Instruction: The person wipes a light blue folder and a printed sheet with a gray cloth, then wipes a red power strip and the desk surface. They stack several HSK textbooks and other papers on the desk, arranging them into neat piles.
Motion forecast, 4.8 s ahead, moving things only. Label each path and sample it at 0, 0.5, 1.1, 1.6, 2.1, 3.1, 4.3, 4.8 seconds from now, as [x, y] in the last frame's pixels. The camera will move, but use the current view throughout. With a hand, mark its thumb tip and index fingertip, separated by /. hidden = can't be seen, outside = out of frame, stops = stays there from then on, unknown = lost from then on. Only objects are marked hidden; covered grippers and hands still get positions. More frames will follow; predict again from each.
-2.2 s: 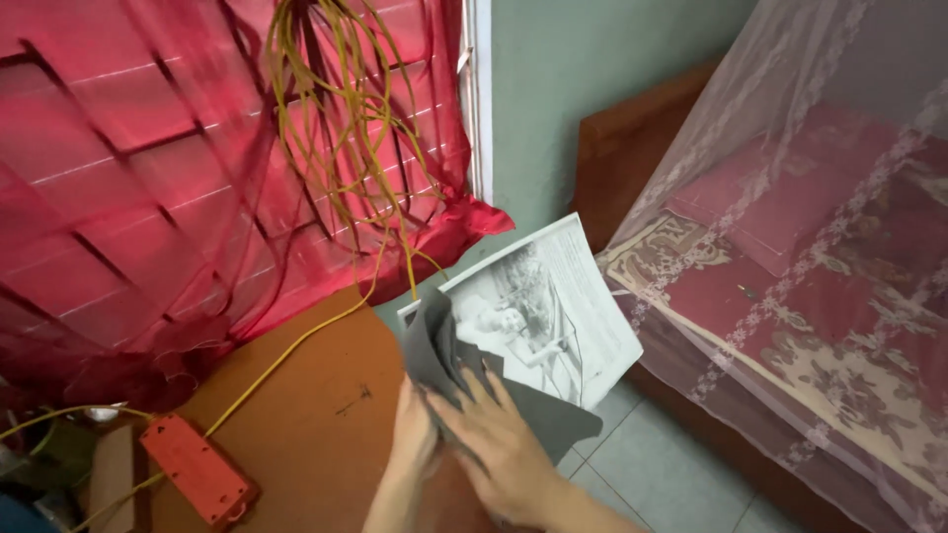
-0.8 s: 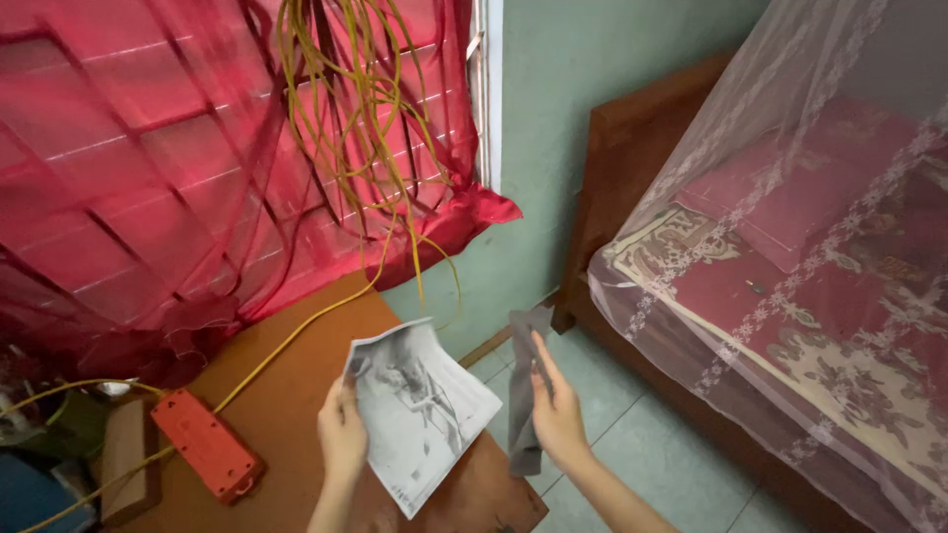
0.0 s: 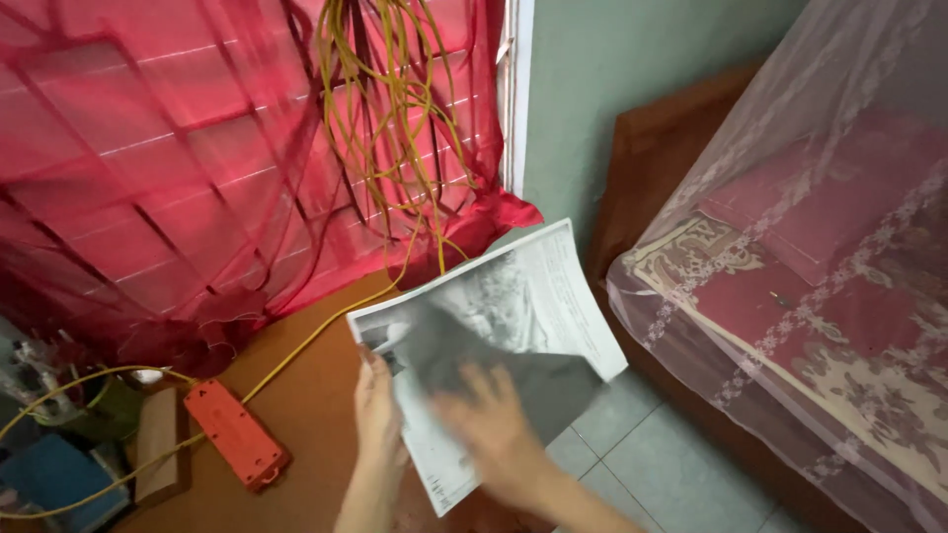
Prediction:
printed sheet with black-and-white photo: [486, 333] [481, 421] [378, 445] [287, 469] [240, 502] outside [215, 483] [215, 483]
gray cloth: [496, 382] [612, 350] [505, 392] [463, 501] [454, 483] [390, 365] [345, 404] [338, 343]
red power strip with yellow cord: [235, 432] [235, 432] [235, 432] [235, 432] [235, 432] [235, 432] [226, 430] [162, 377]
left hand: [382, 366]/[385, 343] [372, 380]/[408, 366] [283, 433]/[309, 412] [171, 509]/[194, 487] outside outside [255, 450]/[198, 446] [163, 400]/[130, 385]
right hand: [457, 428]/[441, 387] [554, 316]/[561, 272] [491, 368]/[483, 331] [464, 368]/[430, 384] [418, 505]/[408, 471] [367, 389]/[350, 376] [336, 437]/[313, 442] [310, 357]/[292, 349]

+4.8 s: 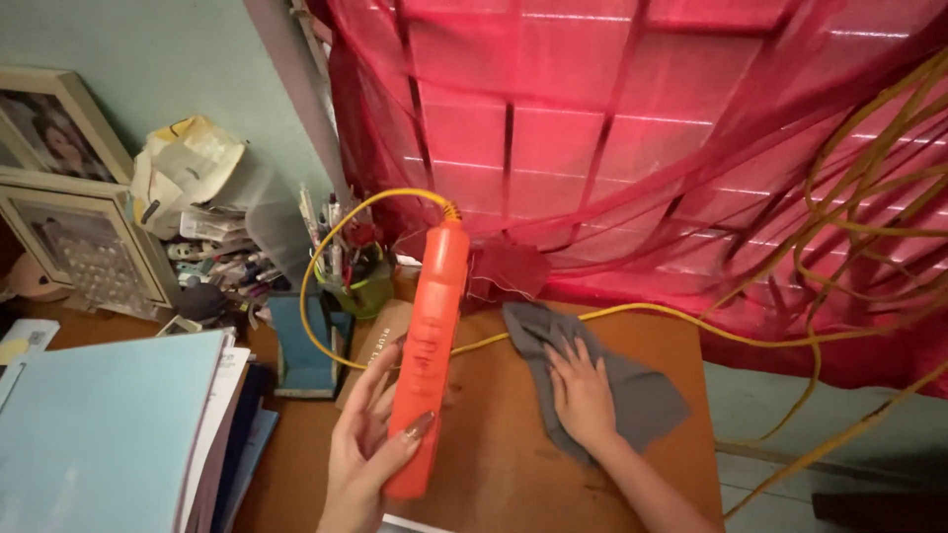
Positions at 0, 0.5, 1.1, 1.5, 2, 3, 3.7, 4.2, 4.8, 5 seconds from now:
gray cloth: [595, 385] [589, 461] [500, 340] [602, 461] [424, 341] [860, 261] [751, 349] [740, 352] [536, 397] [535, 399]
red power strip with yellow cord: [427, 360] [462, 492] outside [728, 383] [612, 316] [462, 309] [491, 316] [473, 314] [481, 315] [481, 315]
left hand: [417, 435]/[396, 350] outside/[421, 400] outside/[661, 461] [546, 386]/[590, 388] [490, 340]/[516, 337] [400, 308]/[441, 312] [451, 309]/[485, 312] [422, 315]/[460, 312] [406, 332]/[445, 350] [403, 341]/[437, 359]
right hand: [555, 374]/[542, 348] [556, 455]/[531, 428] [510, 499]/[507, 481] [528, 438]/[527, 422] [483, 335]/[482, 324] [907, 213]/[906, 197] [794, 308]/[798, 318] [776, 331]/[794, 317] [530, 459]/[502, 441] [504, 438]/[485, 404]

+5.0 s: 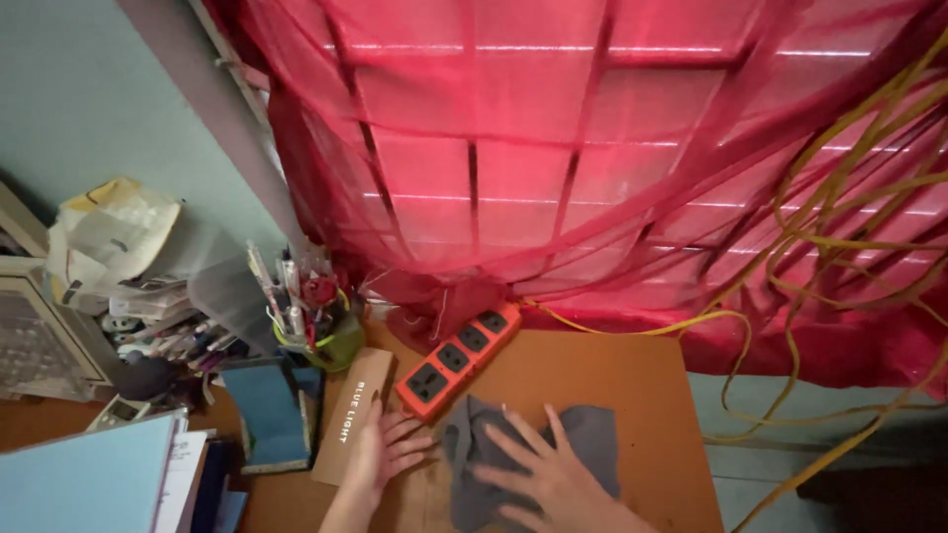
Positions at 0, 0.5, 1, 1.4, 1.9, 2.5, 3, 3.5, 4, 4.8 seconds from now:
gray cloth: [527, 459] [536, 458] [587, 406] [578, 403] [596, 449] [627, 502] [564, 495] [460, 507] [599, 431] [684, 509]
left hand: [376, 400]/[416, 412] [395, 405]/[413, 425] [417, 429]/[416, 441] [488, 461]/[480, 427] [505, 470]/[497, 422] [503, 466]/[496, 422] [484, 482]/[483, 441] [370, 525]/[366, 489] [467, 487]/[463, 447] [461, 528]/[465, 498]
right hand: [498, 507]/[473, 473] [499, 484]/[484, 459] [557, 406]/[541, 386] [548, 400]/[533, 385] [568, 445]/[546, 427] [597, 515]/[574, 490] [526, 505]/[515, 484] outside [568, 427]/[555, 404] [652, 500]/[639, 463]

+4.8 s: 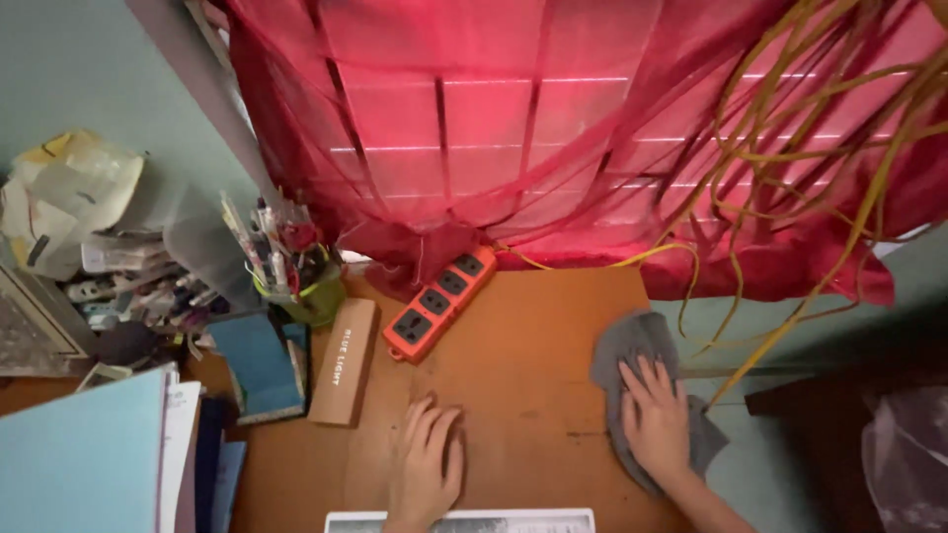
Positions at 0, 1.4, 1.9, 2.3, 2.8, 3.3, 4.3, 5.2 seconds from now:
printed sheet with black-and-white photo: [462, 523] outside [182, 512] [199, 490] [217, 467] [227, 485] [277, 531] [461, 475]
gray cloth: [652, 403] [481, 495] outside outside outside outside outside [626, 352]
left hand: [456, 438]/[458, 412] outside unknown
right hand: [624, 400]/[611, 370] [454, 515]/[442, 487] [637, 523]/[642, 491] outside outside outside outside [610, 356]/[605, 332]

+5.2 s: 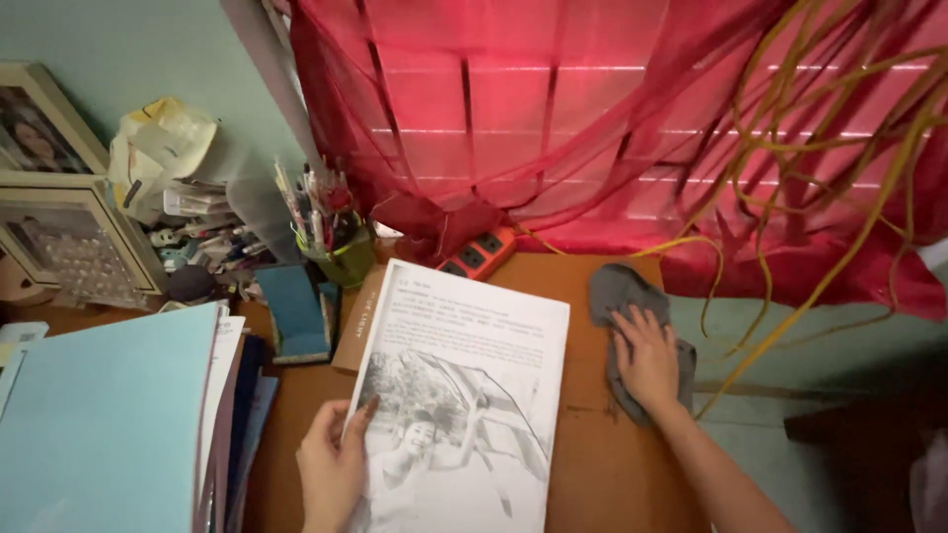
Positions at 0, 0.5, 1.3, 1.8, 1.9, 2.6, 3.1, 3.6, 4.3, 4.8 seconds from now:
printed sheet with black-and-white photo: [456, 415] [485, 386] [503, 393] [607, 367] [610, 351] [595, 326] [584, 323] [576, 307] [575, 318] [575, 318]
gray cloth: [640, 341] [638, 419] [547, 475] stops
red power strip with yellow cord: [477, 253] [477, 253] [477, 253] [477, 253] [468, 253] [463, 266] [434, 274] [422, 283] [419, 287] [417, 302]
left hand: [367, 408]/[364, 417] [399, 363]/[394, 379] [443, 336]/[435, 339] [479, 313]/[478, 286] [460, 312]/[453, 271] [458, 311]/[437, 274] [442, 314]/[411, 283] [440, 320]/[397, 294] [405, 320]/[388, 289] [257, 398]/[251, 372]
right hand: [618, 336]/[615, 313] [578, 420]/[563, 396] [645, 383]/[569, 371] [655, 402]/[661, 384] [645, 391]/[657, 372] [618, 365]/[617, 354] [606, 366]/[606, 356] [595, 349]/[594, 347] [595, 360]/[586, 381] [500, 340]/[491, 355]

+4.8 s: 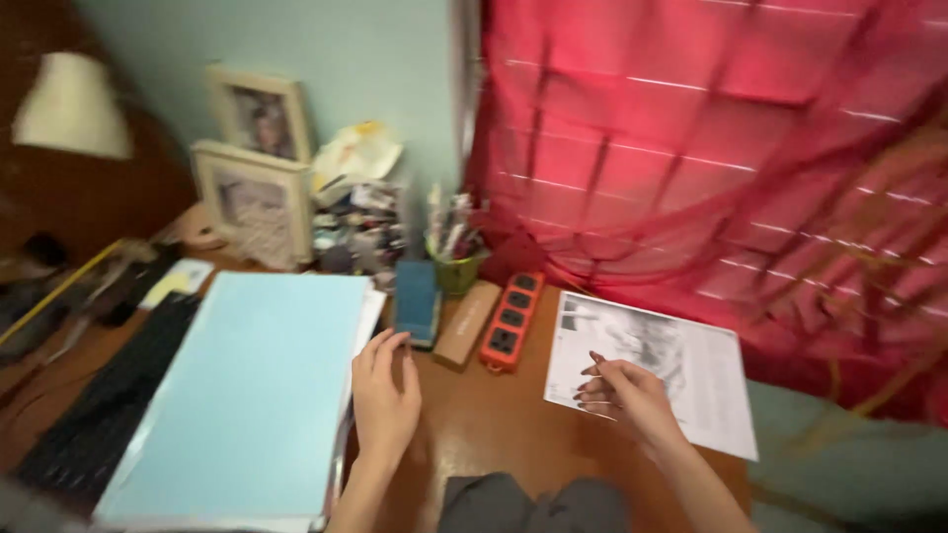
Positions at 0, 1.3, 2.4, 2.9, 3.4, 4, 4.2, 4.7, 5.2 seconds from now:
light blue folder: [244, 397] [211, 402] [194, 385] [321, 314] [635, 314] [680, 393] [690, 377] [669, 376] [666, 364]
left hand: [404, 357]/[405, 335] [172, 400]/[149, 411] [158, 390]/[152, 408] [139, 363]/[232, 333] [549, 341]/[535, 292] [579, 376]/[582, 351] [587, 360]/[584, 356] [566, 368]/[559, 374] [580, 352]/[555, 359]
right hand: [599, 363]/[586, 376] [330, 349]/[338, 354] [265, 367]/[282, 341] [432, 327]/[445, 296] [688, 363]/[707, 332] [773, 447]/[756, 436] [777, 434]/[780, 432] [768, 422]/[757, 424] [755, 416]/[754, 425]

